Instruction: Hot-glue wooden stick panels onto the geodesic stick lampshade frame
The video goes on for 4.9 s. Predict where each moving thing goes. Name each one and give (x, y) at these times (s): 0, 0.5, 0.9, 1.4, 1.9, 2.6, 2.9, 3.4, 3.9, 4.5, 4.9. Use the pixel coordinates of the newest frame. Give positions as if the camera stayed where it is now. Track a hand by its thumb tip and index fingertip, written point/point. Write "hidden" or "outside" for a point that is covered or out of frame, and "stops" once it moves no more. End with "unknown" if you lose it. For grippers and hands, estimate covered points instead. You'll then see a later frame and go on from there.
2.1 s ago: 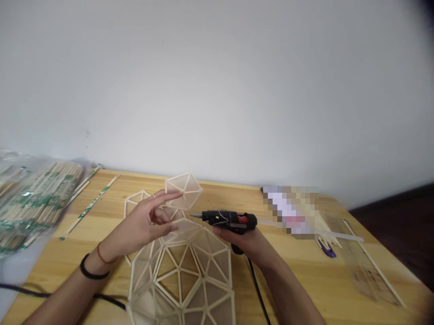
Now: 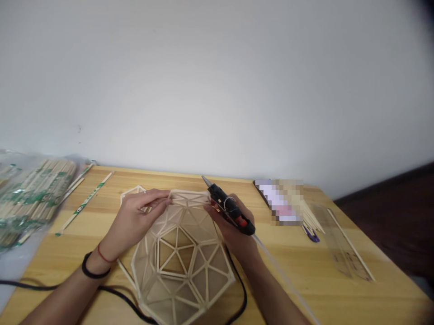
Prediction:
black hot glue gun: (230, 209) (234, 199) (232, 199) (227, 199) (225, 199) (223, 199) (224, 200) (226, 203) (223, 201) stops
pentagonal stick panel: (189, 199) (192, 206) (192, 208) (191, 209) (191, 209) (190, 211) (189, 211) (190, 212) (188, 208) stops
left hand: (170, 202)/(173, 200) (170, 204)/(179, 199) (171, 204)/(180, 203) (172, 205)/(181, 201) (170, 205)/(182, 200) (174, 211)/(184, 203) (173, 210)/(184, 203) (172, 210)/(184, 205) (171, 207)/(182, 202) (174, 211)/(184, 204) (174, 214)/(187, 203)
right hand: (207, 204)/(215, 208) (214, 201)/(212, 205) (212, 201)/(208, 204) (210, 200)/(203, 204) (209, 201)/(202, 204) (209, 203)/(200, 205) (211, 206)/(203, 207) (208, 214)/(206, 208) (205, 208)/(203, 204) stops

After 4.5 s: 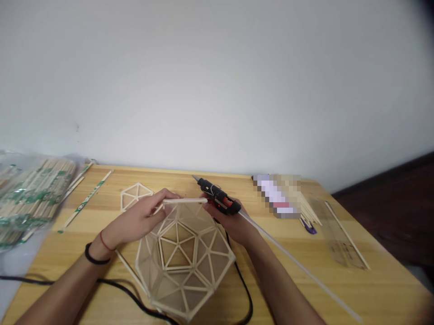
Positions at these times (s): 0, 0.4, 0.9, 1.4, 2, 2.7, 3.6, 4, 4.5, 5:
black hot glue gun: (218, 196) (218, 197) (217, 197) (216, 196) (230, 197) (224, 206) (220, 209) stops
pentagonal stick panel: (185, 203) (185, 203) (184, 204) (183, 205) (171, 180) (159, 185) (180, 209) stops
geodesic stick lampshade frame: (184, 257) (185, 258) (185, 260) (185, 261) (185, 260) (186, 263) (183, 270) stops
left hand: (173, 207)/(183, 199) (173, 210)/(186, 198) (166, 216)/(181, 199) (173, 209)/(182, 204) (168, 191)/(177, 198) (155, 186)/(148, 175) (180, 222)/(169, 233) stops
right hand: (203, 204)/(201, 200) (203, 204)/(200, 199) (202, 204)/(199, 198) (202, 203)/(199, 198) (211, 198)/(214, 200) (205, 208)/(209, 211) (205, 218)/(201, 214) (203, 221)/(199, 218) (203, 221)/(200, 218) (205, 222)/(204, 221)

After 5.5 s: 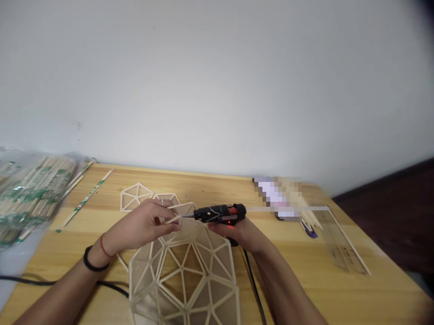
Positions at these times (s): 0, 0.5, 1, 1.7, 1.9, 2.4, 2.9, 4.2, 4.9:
right hand: (208, 227)/(209, 227) (208, 217)/(207, 214) (208, 222)/(209, 221) (207, 219)/(208, 215) (207, 220)/(208, 218) (209, 220)/(207, 216) (205, 224)/(204, 223) (206, 227)/(209, 227) (206, 226)/(209, 226)

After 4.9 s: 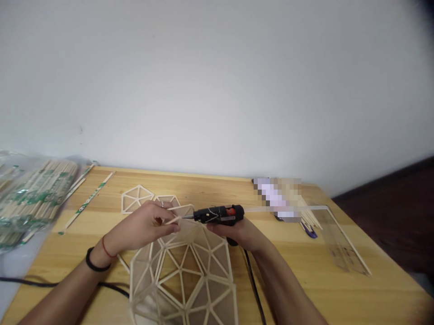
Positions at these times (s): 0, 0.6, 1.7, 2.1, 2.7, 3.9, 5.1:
right hand: (206, 226)/(209, 227) (205, 227)/(206, 224) (206, 228)/(204, 224) (207, 228)/(209, 226) (208, 228)/(212, 227) (206, 221)/(205, 217) (206, 228)/(207, 226)

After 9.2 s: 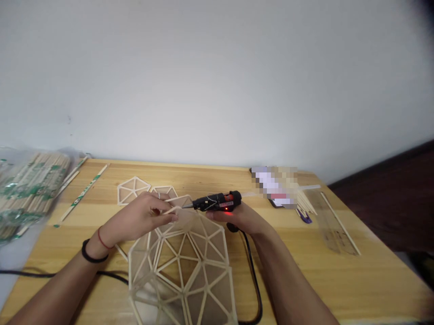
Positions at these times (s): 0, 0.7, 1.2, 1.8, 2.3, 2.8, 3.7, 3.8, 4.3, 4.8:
black hot glue gun: (217, 201) (216, 201) (215, 203) (215, 203) (216, 203) (215, 201) (216, 201) (217, 202) (216, 201) (224, 195)
right hand: (205, 216)/(201, 211) (204, 215)/(202, 210) (203, 216)/(201, 213) (202, 217)/(204, 213) (203, 217)/(206, 214) (203, 215)/(203, 214) (207, 215)/(208, 214) (207, 215)/(211, 215) (209, 216)/(212, 215) (209, 206)/(213, 207)

